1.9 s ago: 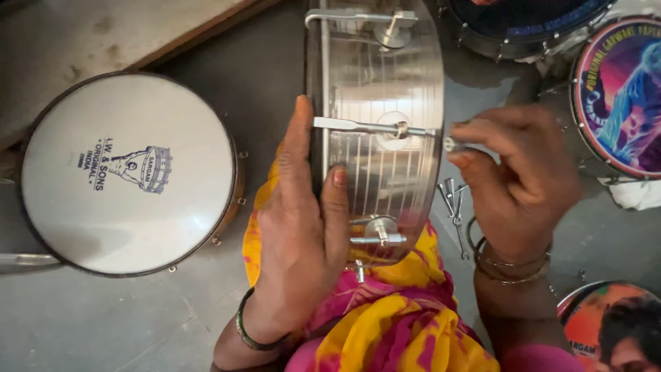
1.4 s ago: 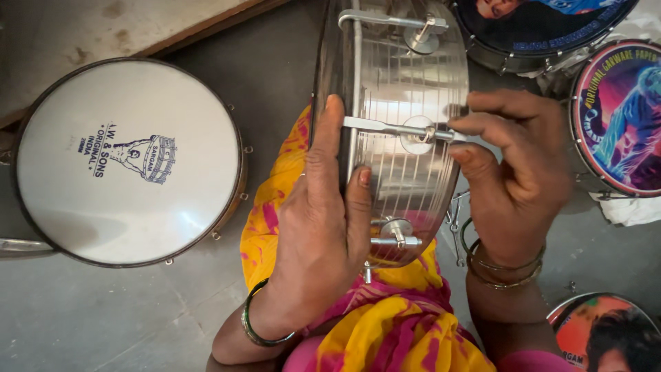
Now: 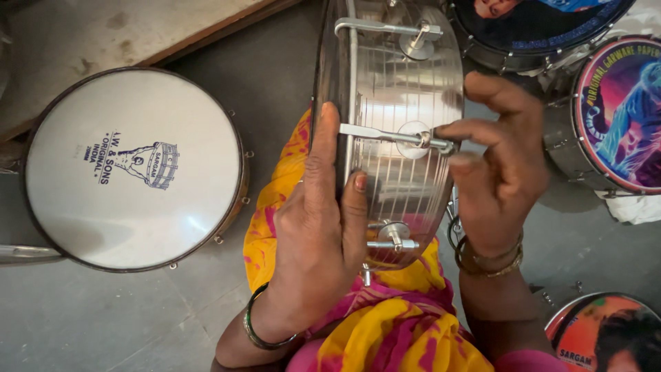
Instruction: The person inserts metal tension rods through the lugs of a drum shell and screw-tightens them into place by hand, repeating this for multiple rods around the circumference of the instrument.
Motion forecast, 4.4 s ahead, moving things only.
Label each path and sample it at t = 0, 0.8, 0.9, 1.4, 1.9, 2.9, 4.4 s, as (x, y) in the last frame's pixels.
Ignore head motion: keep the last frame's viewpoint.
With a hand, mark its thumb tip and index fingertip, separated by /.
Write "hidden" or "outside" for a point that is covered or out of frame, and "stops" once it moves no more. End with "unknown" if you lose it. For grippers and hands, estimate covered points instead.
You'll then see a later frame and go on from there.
long metal tension nut: (442, 145) (479, 151) (484, 149) (453, 145) stops
right hand: (452, 148)/(449, 128) (479, 151)/(480, 136) (481, 153)/(487, 133) (440, 151)/(467, 131) (435, 156)/(464, 135) (455, 143)/(453, 130) (443, 155)/(457, 132)

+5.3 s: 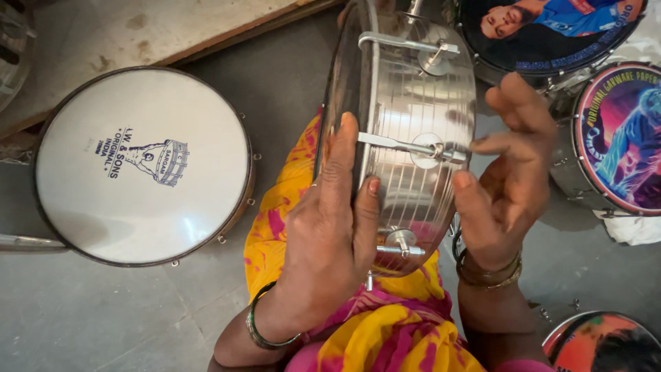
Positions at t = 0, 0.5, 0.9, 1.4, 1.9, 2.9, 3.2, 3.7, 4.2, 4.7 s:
right hand: (461, 166)/(472, 145) (461, 158)/(461, 141) (489, 169)/(478, 136) (513, 208)/(452, 146) (558, 252)/(467, 151) (452, 162)/(456, 141) (449, 165)/(456, 144) (447, 156)/(452, 137) (435, 174)/(453, 148) (442, 159)/(458, 144)

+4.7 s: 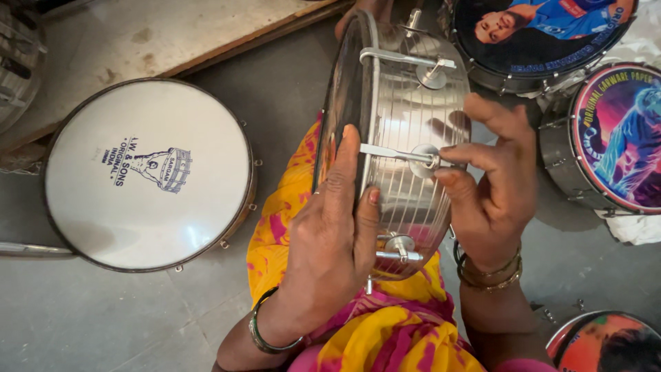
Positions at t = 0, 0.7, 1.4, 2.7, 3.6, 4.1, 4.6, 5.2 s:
steel drum shell: (396, 147) (397, 146) (409, 149) (406, 166) (392, 155) (451, 161) (440, 126) (389, 126)
long metal tension nut: (445, 162) (446, 163) (442, 169) (416, 212) (382, 195) (524, 172) (507, 24) (444, 6)
left hand: (372, 193)/(342, 129) (372, 193)/(342, 129) (367, 201)/(344, 139) (328, 217)/(307, 173) (325, 199)/(306, 151) (433, 171)/(417, 110) (448, 53)/(429, 2) (382, 35)/outside
right hand: (436, 162)/(451, 148) (431, 173)/(450, 152) (436, 170)/(449, 161) (416, 222)/(426, 206) (456, 101)/(423, 90) (480, 136)/(460, 121) (463, 117)/(450, 102) (437, 140)/(435, 125)

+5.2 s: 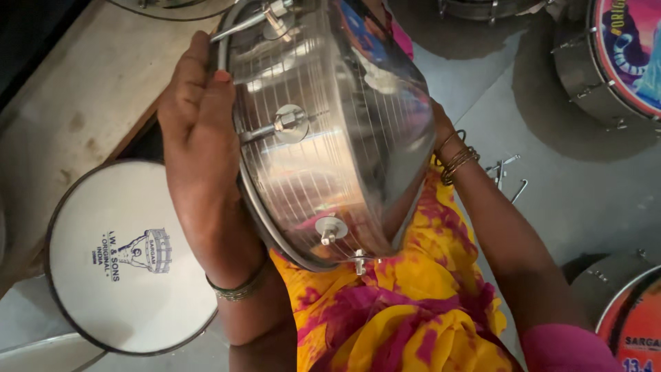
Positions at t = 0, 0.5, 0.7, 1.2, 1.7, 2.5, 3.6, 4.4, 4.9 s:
steel drum shell: (325, 129) (323, 141) (346, 145) (374, 136) (378, 120) (362, 85) (343, 115) (345, 104) (362, 113)
hooked metal tension rod: (518, 192) (518, 192) (518, 192) (518, 192) hidden hidden (313, 128) (328, 141) (367, 124)
left hand: (221, 77)/(209, 36) (246, 109)/(203, 37) (272, 111)/(238, 39) (293, 39)/(287, 51) (326, 87)/(281, 38) (357, 145)/(309, 98) (366, 152)/(315, 103) (372, 155)/(309, 104) (367, 154)/(306, 109)
right hand: (403, 107)/(396, 91) (503, 92)/(497, 94) (528, 137)/(525, 138) (540, 185)/(541, 187) (519, 178)/(530, 178) (518, 175)/(526, 173) (330, 132)/(293, 101) (361, 133)/(345, 123) (453, 86)/(449, 65)

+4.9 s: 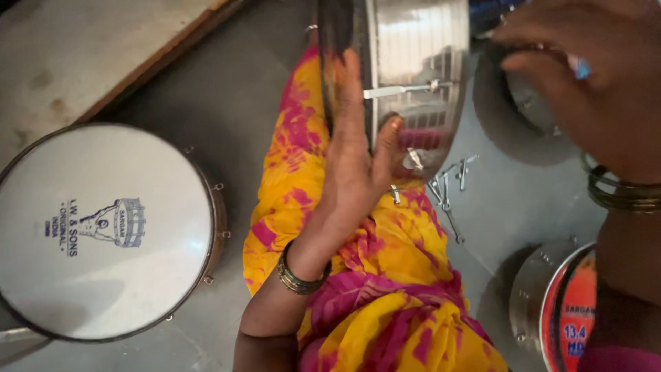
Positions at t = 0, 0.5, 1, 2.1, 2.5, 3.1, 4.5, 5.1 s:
hooked metal tension rod: (400, 91) (381, 89) (380, 93) (394, 93) (394, 93) (390, 94) (395, 92) (396, 91)
long metal tension nut: (462, 175) (462, 175) (462, 163) (444, 89) (441, 87) (438, 86) (438, 86) (444, 84)
left hand: (395, 122)/(344, 65) (374, 116)/(324, 68) (375, 124)/(321, 74) (379, 123)/(334, 72) (384, 122)/(334, 66) (377, 122)/(328, 69) (385, 118)/(334, 66) (385, 121)/(336, 67)
right hand: (501, 57)/(500, 36) (484, 159)/(483, 153) (459, 167)/(463, 166) (438, 94)/(449, 82) (442, 89)/(439, 77) (439, 88)/(438, 72) (437, 95)/(442, 73) (443, 89)/(444, 71)

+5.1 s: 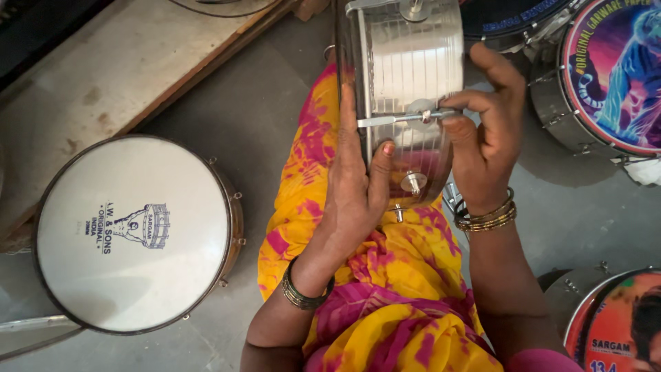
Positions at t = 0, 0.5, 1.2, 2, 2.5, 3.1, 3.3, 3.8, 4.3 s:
right hand: (446, 117)/(449, 100) (445, 127)/(448, 102) (437, 120)/(445, 107) (456, 120)/(450, 103) (499, 153)/(468, 87) (478, 158)/(467, 107) (482, 160)/(452, 96) (471, 151)/(444, 97) (478, 163)/(450, 108)

